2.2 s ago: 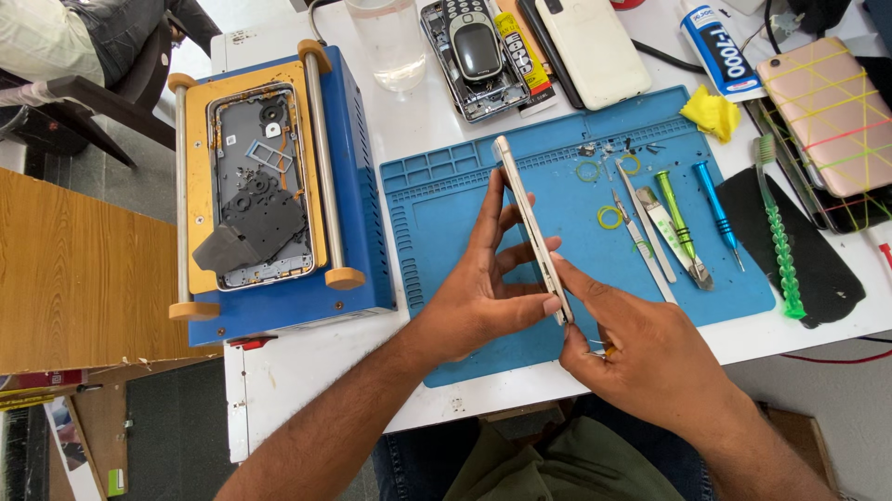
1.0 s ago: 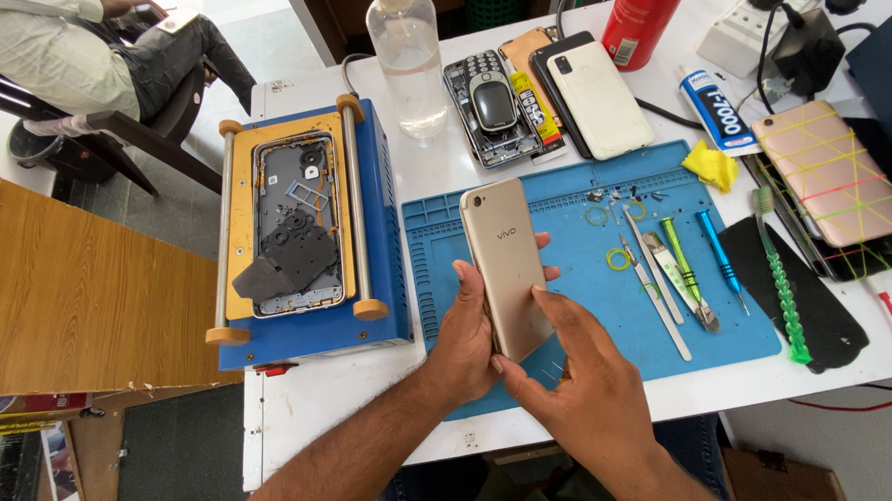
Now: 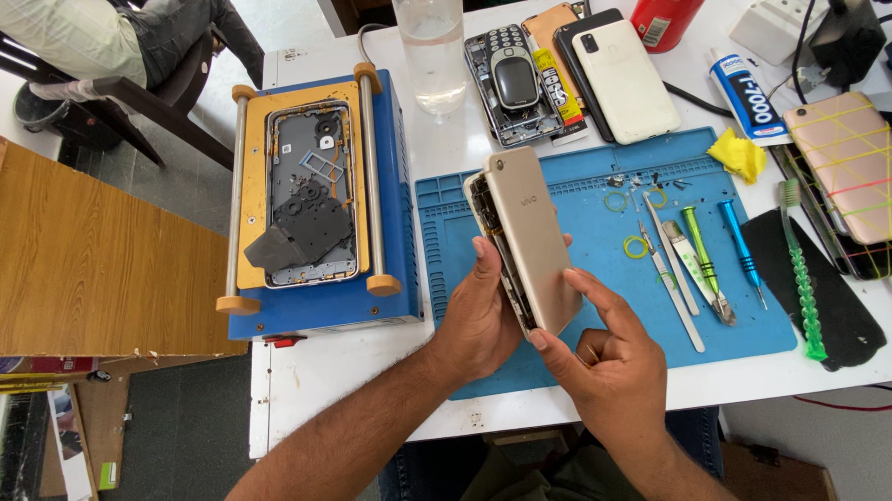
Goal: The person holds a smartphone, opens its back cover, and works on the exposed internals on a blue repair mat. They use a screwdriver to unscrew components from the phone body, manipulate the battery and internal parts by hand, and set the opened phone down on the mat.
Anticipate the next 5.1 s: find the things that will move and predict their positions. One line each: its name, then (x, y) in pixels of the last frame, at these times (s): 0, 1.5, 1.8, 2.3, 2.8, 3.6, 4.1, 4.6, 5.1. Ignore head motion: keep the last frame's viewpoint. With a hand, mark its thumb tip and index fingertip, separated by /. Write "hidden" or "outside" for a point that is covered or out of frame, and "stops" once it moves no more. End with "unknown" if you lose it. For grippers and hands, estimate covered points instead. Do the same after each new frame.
smartphone body with battery: (507, 253) (531, 226) (532, 226) (560, 230) (553, 233) (550, 231) (554, 230) (550, 230) (561, 232)
gold phone back cover: (534, 241) (600, 200) (706, 177) (782, 206) (760, 209) (751, 218) stops
small orange pry tool: hidden (668, 302) (729, 324) (838, 344) (855, 284) (713, 310) (619, 327) (615, 376) (751, 316)
left hand: (471, 242)/(544, 223) (511, 227)/(523, 176) (490, 210)/(545, 185) (506, 204)/(577, 191) (499, 208)/(573, 196) (492, 206)/(568, 194) (501, 206)/(573, 199) (558, 224)/(575, 200) (555, 222)/(588, 202)
right hand: (534, 344)/(572, 278) (627, 271)/(622, 253) (740, 241)/(738, 219) (819, 257)/(832, 232) (805, 262)/(828, 237) (586, 300)/(580, 274) (586, 304)/(585, 294) (572, 361)/(567, 359) (704, 280)/(708, 279)

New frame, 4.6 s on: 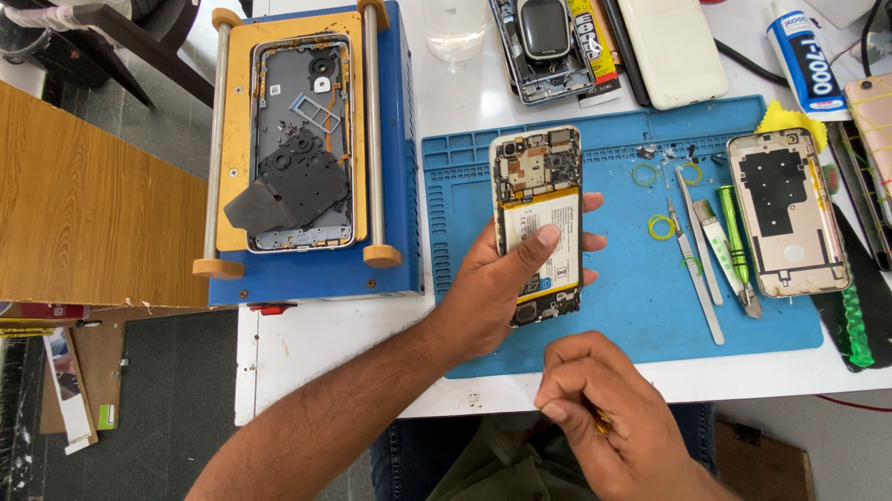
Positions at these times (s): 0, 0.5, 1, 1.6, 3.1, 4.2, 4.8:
smartphone body with battery: (538, 227) (552, 234) (570, 254) (562, 260) (571, 285) (578, 285) (560, 262)
small orange pry tool: (602, 422) (782, 355) (721, 305) hidden hidden (710, 255) (689, 271)
left hand: (549, 223)/(575, 189) (544, 223)/(592, 194) (575, 255)/(606, 226) (566, 262)/(584, 243) (586, 296)/(595, 263) (592, 292)/(620, 245) (569, 276)/(586, 253)
right hand: (551, 396)/(545, 393) (728, 301)/(732, 300) (647, 277)/(649, 253) (576, 253)/(570, 223) (586, 275)/(581, 250) (669, 240)/(667, 192) (624, 254)/(648, 204)

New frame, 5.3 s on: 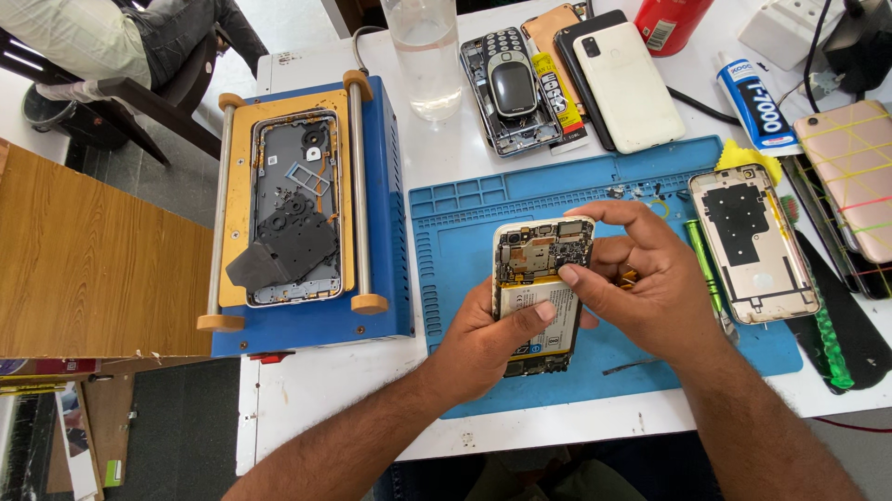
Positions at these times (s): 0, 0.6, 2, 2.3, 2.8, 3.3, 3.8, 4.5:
small orange pry tool: (627, 278) (624, 280) (639, 275) (640, 275) (639, 274) (638, 264) (630, 264) (635, 254)
left hand: (546, 306)/(568, 282) (548, 301)/(564, 281) (533, 303)/(568, 270) (534, 304)/(572, 271) (538, 307)/(562, 285) (538, 276)/(550, 260) (510, 261)/(529, 238) (513, 272)/(522, 223)
right hand: (570, 276)/(573, 221) (568, 273)/(581, 219) (597, 277)/(573, 213) (598, 280)/(571, 219) (602, 274)/(573, 233) (596, 259)/(569, 213) (586, 260)/(563, 213) (586, 247)/(565, 202)

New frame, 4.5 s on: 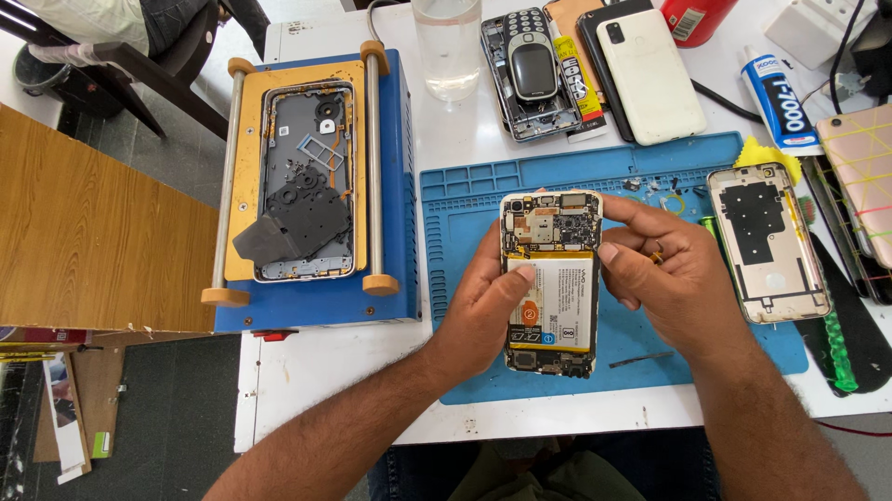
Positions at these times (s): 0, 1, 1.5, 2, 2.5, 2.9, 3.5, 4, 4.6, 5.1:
left hand: (527, 270)/(537, 220) (531, 258)/(548, 233) (537, 268)/(546, 236) (504, 255)/(546, 229) (522, 259)/(549, 240) (525, 260)/(548, 244) (517, 260)/(544, 247) (528, 259)/(545, 252) (515, 255)/(547, 244) (541, 271)/(555, 252)

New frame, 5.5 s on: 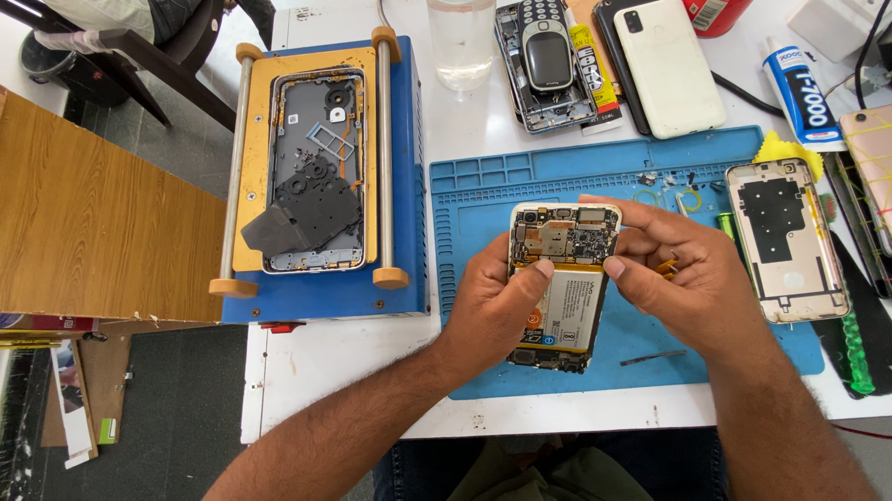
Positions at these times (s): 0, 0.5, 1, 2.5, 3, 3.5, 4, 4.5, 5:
smartphone body with battery: (560, 287) (561, 287) (560, 289) (592, 225) (564, 309) (547, 300) stops
small orange pry tool: (666, 267) (666, 266) (666, 269) hidden hidden (750, 352) stops
left hand: (543, 270)/(564, 258) (542, 267)/(563, 252) (541, 265)/(559, 256) (517, 258)/(534, 198) (291, 450)/(275, 418) (308, 433)/(265, 398) (341, 435)/(286, 391) (325, 381)/(303, 325) (241, 397)/(203, 348)
right hand: (610, 267)/(596, 204) (611, 267)/(597, 205) (612, 269)/(596, 206) (607, 325)/(637, 209) (602, 403)/(584, 315) (692, 412)/(665, 381) (703, 416)/(686, 387) (702, 372)/(693, 329) (668, 365)/(649, 317)

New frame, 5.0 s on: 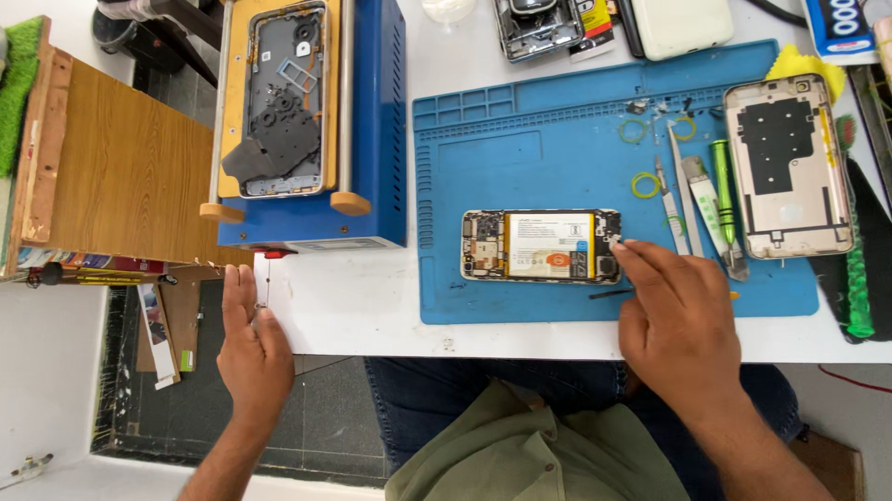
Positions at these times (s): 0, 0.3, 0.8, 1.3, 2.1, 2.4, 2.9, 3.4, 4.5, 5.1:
left hand: (266, 312)/(235, 270) (248, 308)/(251, 303) (244, 309)/(247, 301) (251, 303)/(249, 299) (449, 335)/(460, 310) (522, 297)/(523, 250) (515, 295)/(510, 236) (500, 290)/(487, 192) (491, 297)/(504, 260) (475, 295)/(472, 209)
right hand: (643, 295)/(624, 248) (620, 293)/(598, 249) (614, 298)/(594, 257) (630, 298)/(619, 252) (619, 276)/(605, 229) (603, 286)/(597, 244) (563, 297)/(563, 257) (540, 291)/(551, 259) (580, 315)/(563, 301) (526, 308)/(526, 264)

